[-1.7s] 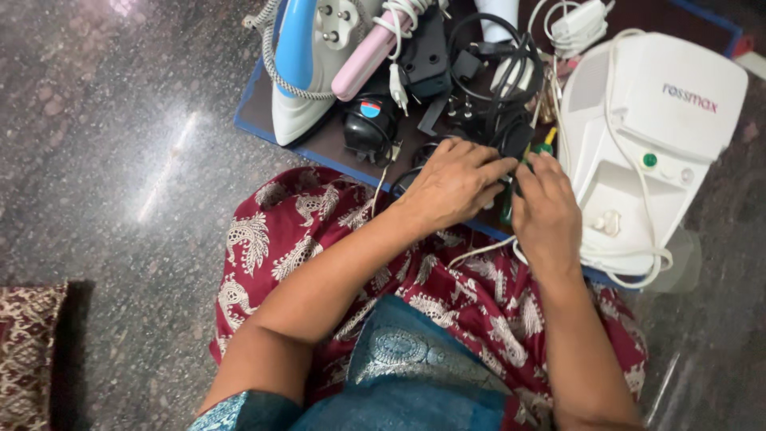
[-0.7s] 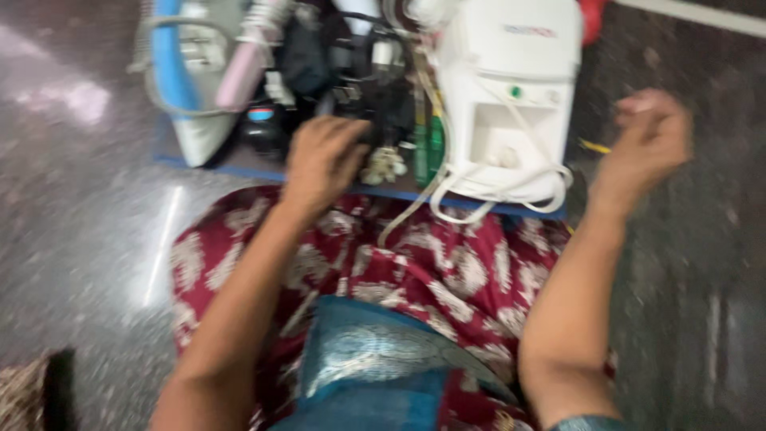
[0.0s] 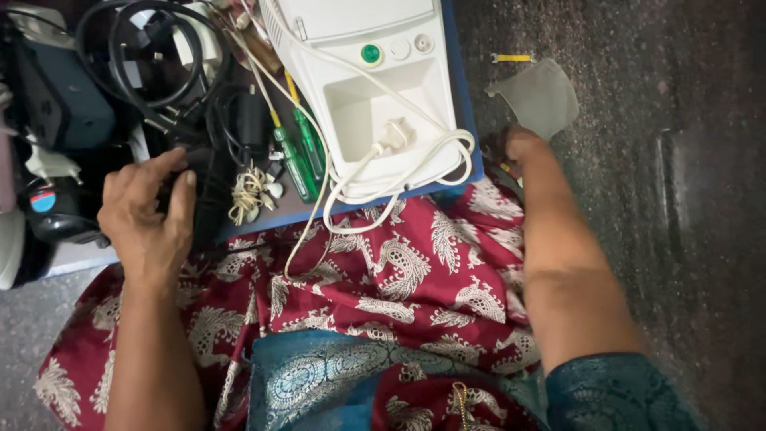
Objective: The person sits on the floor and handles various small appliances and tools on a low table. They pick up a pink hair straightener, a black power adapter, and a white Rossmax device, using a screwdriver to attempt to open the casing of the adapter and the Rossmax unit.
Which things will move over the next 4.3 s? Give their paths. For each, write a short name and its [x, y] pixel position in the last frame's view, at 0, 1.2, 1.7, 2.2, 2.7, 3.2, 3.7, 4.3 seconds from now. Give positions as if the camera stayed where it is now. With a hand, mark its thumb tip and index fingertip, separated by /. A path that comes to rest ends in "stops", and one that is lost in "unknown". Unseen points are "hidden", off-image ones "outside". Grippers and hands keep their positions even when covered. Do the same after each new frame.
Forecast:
yellow-handled wrench: [512, 57] hidden outside [225, 130] [239, 117] stops
red-handled wrench: hidden hidden outside [306, 90] [365, 124] [353, 114] [336, 118] [332, 134]
left hand: [187, 180]/[180, 162] [196, 172]/[179, 144] [163, 176]/[143, 151] [16, 221]/outside outside outside [30, 140]/outside outside
right hand: [496, 150]/[491, 145] [518, 40]/[525, 31] outside [276, 98]/[282, 68] [343, 77]/[316, 50] [330, 71]/[315, 48] [320, 96]/[313, 67] [313, 122]/[299, 92]

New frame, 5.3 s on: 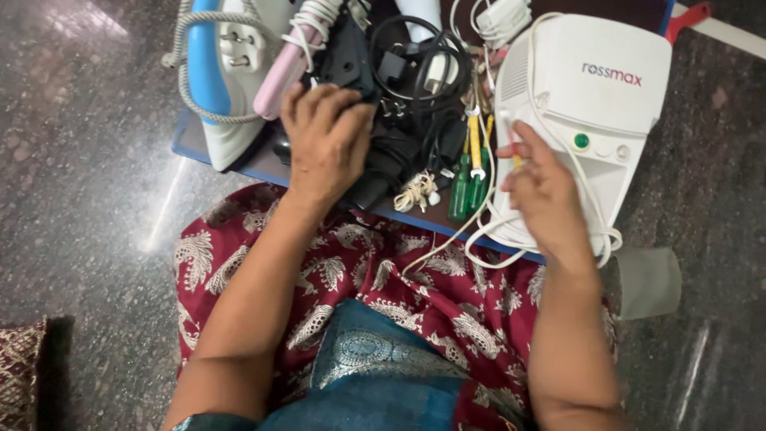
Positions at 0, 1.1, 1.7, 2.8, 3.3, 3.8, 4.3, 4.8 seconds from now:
red-handled wrench: [517, 158] [462, 134] stops
coiled white earphones: [416, 192] [416, 192] [499, 159] [420, 177] [431, 171] [429, 173] [429, 177] [404, 220]
pink striped cloth: [491, 62] hidden hidden hidden [490, 69] [488, 67] outside [193, 115]
left hand: [364, 121]/[365, 107] [403, 151]/[402, 139] [400, 151]/[399, 138] [427, 191]/[419, 161] [429, 185]/[433, 149] [428, 185]/[438, 153] [440, 193]/[441, 140] [262, 142]/[263, 121]
right hand: [516, 175]/[521, 123] [471, 191]/[459, 179] [494, 168]/[500, 150] [492, 41]/[485, 40] [484, 48]/[480, 39] [499, 41]/[494, 39] [545, 13]/[556, 10] [498, 183]/[499, 160]

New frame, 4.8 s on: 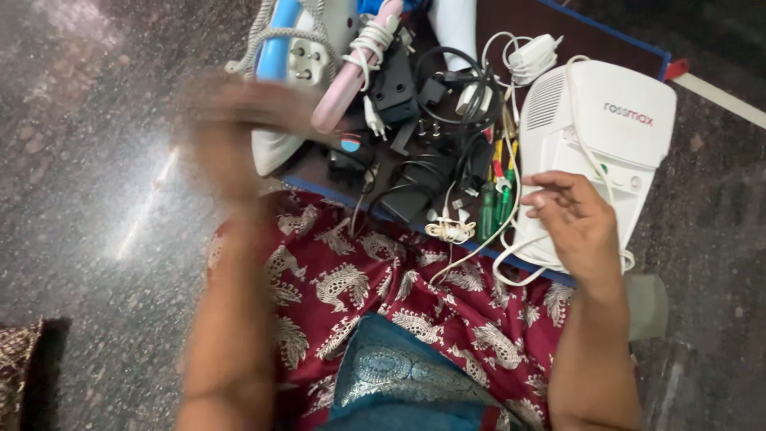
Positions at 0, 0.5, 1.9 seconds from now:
coiled white earphones: [450, 229] [450, 229] [387, 141]
left hand: [312, 143]/[318, 123] [119, 168]/[91, 152] [382, 124]/[394, 119]
right hand: [539, 197]/[541, 177] [488, 198]/[488, 186] [567, 178]/[560, 168]

